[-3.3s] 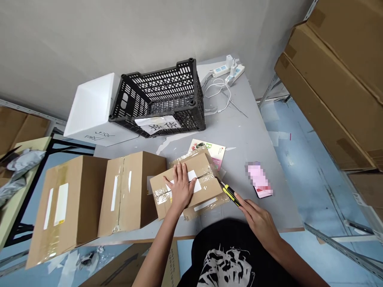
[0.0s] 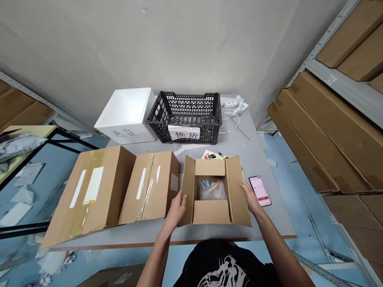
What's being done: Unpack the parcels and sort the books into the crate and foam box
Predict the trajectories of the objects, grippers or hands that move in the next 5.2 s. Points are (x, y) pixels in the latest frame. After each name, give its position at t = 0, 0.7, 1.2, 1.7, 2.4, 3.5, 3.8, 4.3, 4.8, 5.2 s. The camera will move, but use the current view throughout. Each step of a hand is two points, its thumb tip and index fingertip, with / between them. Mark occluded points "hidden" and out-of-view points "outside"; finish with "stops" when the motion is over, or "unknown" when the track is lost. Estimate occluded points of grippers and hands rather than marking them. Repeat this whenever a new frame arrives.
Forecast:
small cardboard box: (212, 191) (210, 189) (212, 179) (211, 170) (215, 179) (207, 192) (204, 196) (207, 199) (207, 206) (208, 197)
left hand: (184, 193)/(185, 187) (209, 167)/(212, 155) (191, 156)/(186, 164) (188, 169)/(189, 174) (171, 200)/(175, 186) (194, 220)/(193, 216) (182, 231)/(178, 223) (184, 214)/(180, 214) (178, 222)/(178, 221) (186, 215)/(183, 217)
right hand: (240, 182)/(233, 181) (235, 182)/(230, 176) (247, 175)/(245, 162) (250, 172)/(251, 170) unknown

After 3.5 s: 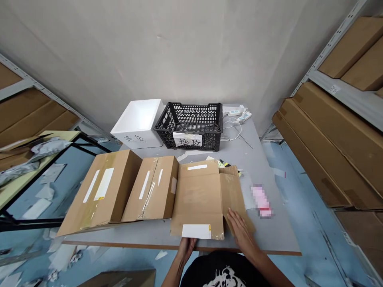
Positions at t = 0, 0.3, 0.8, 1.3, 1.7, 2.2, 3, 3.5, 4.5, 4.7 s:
small cardboard box: (208, 199) (206, 202) (209, 205) (208, 211) (210, 202) (215, 203) (233, 205) stops
medium cardboard box with clear tape: (152, 188) (152, 188) (152, 188) (152, 188) (152, 188) (152, 188) (154, 188) (147, 191) (201, 201) (201, 201)
left hand: (192, 225)/(192, 221) (179, 235)/(177, 227) (182, 218)/(179, 218) (176, 225)/(177, 225) (185, 219)/(182, 222) (186, 216)/(183, 220) (144, 182)/(138, 185) (140, 176)/(129, 174) (196, 184)/(191, 181) (194, 185)/(189, 183)
right hand: (239, 234)/(225, 214) (236, 237)/(229, 223) (232, 175)/(228, 177) (222, 169)/(221, 168) (224, 187)/(226, 178) (215, 207)/(214, 195) unknown

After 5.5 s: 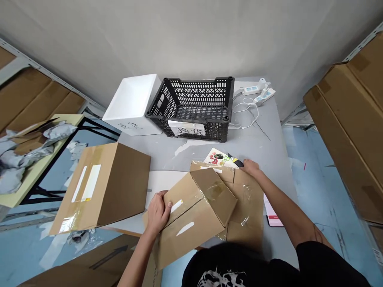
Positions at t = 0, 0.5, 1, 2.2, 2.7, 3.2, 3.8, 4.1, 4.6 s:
medium cardboard box with clear tape: (193, 213) (192, 211) (192, 209) (195, 205) (195, 206) (184, 209) (201, 197) stops
yellow and black utility knife: (238, 163) (241, 172) (224, 183) (238, 189) (243, 199) (211, 204) (194, 173) stops
left hand: (168, 201)/(168, 194) (170, 198)/(169, 192) (177, 192)/(174, 189) (188, 186)/(183, 188) (187, 187)/(183, 189) (169, 191)/(169, 194) (187, 196)/(182, 181) (187, 194)/(185, 180) (188, 194)/(185, 180)
right hand: (241, 168)/(244, 165) (241, 174)/(235, 164) (232, 187)/(222, 176) (255, 202)/(237, 184) (269, 217)/(245, 194) (209, 205)/(216, 187) (195, 181)/(194, 166) (199, 178)/(192, 164) (202, 185)/(193, 169)

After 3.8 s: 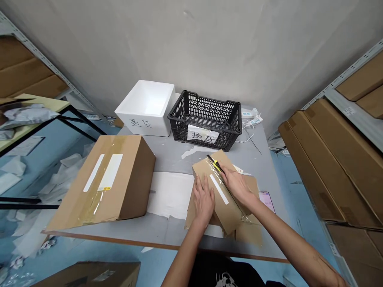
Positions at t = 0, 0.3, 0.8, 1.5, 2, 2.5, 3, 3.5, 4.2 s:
medium cardboard box with clear tape: (220, 191) (218, 190) (217, 189) (222, 188) (222, 189) (223, 188) (225, 189) (225, 191) (188, 194)
yellow and black utility knife: (218, 168) (215, 168) (214, 170) (227, 188) (218, 174) (239, 211) (251, 231) (262, 222) (218, 176)
left hand: (211, 189)/(205, 176) (210, 188)/(206, 176) (210, 188)/(206, 176) (211, 188)/(206, 176) (210, 188)/(206, 176) (210, 188)/(206, 176) (212, 187)/(206, 176) (212, 167)/(204, 157) (186, 180)/(185, 170)
right hand: (222, 173)/(219, 162) (222, 173)/(215, 162) (225, 178)/(215, 166) (244, 208)/(231, 190) (229, 185)/(220, 170) (254, 227)/(238, 206) (275, 259)/(251, 228) (267, 221)/(259, 214) (220, 177)/(216, 174)

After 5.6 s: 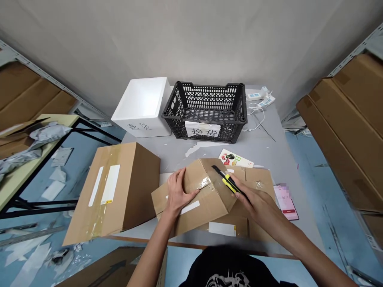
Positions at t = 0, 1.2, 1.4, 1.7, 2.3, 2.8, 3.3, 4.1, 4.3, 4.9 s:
medium cardboard box with clear tape: (194, 196) (190, 196) (190, 196) (191, 196) (193, 195) (201, 196) (205, 202) (216, 212) (214, 211) (212, 213)
yellow and black utility knife: (230, 184) (218, 191) (219, 192) (222, 195) (234, 202) (249, 208) (249, 160) (247, 165) stops
left hand: (198, 188)/(185, 167) (196, 189)/(182, 168) (197, 189)/(183, 167) (198, 189)/(184, 167) (203, 186)/(190, 166) (215, 186)/(203, 166) (219, 184)/(206, 169) (222, 177)/(213, 185) (210, 168)/(202, 176) (207, 185)/(205, 183)
right hand: (238, 195)/(229, 176) (236, 207)/(216, 184) (244, 212)/(219, 184) (250, 219)/(223, 188) (261, 229)/(234, 196) (276, 235)/(248, 202) (255, 168)/(254, 159) (238, 190)/(243, 182) (240, 192)/(245, 183) (223, 216)/(228, 201)

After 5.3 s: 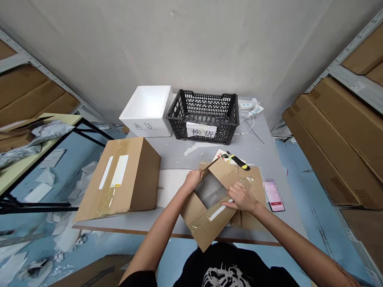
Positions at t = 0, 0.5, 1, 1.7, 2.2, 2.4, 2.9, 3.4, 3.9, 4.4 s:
medium cardboard box with clear tape: (211, 201) (206, 186) (205, 193) (206, 199) (209, 201) (209, 200) (209, 205) (212, 208) (213, 203) (211, 205)
yellow and black utility knife: (239, 162) (239, 162) (239, 162) (237, 158) (237, 158) (248, 162) (254, 187) (261, 177) (233, 159) (235, 161)
left hand: (203, 172)/(203, 176) (187, 181)/(189, 177) (190, 207)/(185, 212) (209, 184)/(213, 169) (210, 183)/(213, 168) (210, 182)/(212, 168) (210, 183)/(213, 170) (208, 186)/(213, 173) (209, 164)/(202, 166) (199, 180)/(196, 168)
right hand: (222, 201)/(228, 197) (215, 192)/(223, 171) (227, 189)/(219, 175) (240, 159)/(239, 156) (239, 163)/(240, 159) (251, 168)/(248, 161) (259, 192)/(254, 182) (271, 182)/(265, 174) (236, 164)/(235, 159) (229, 174)/(233, 162)

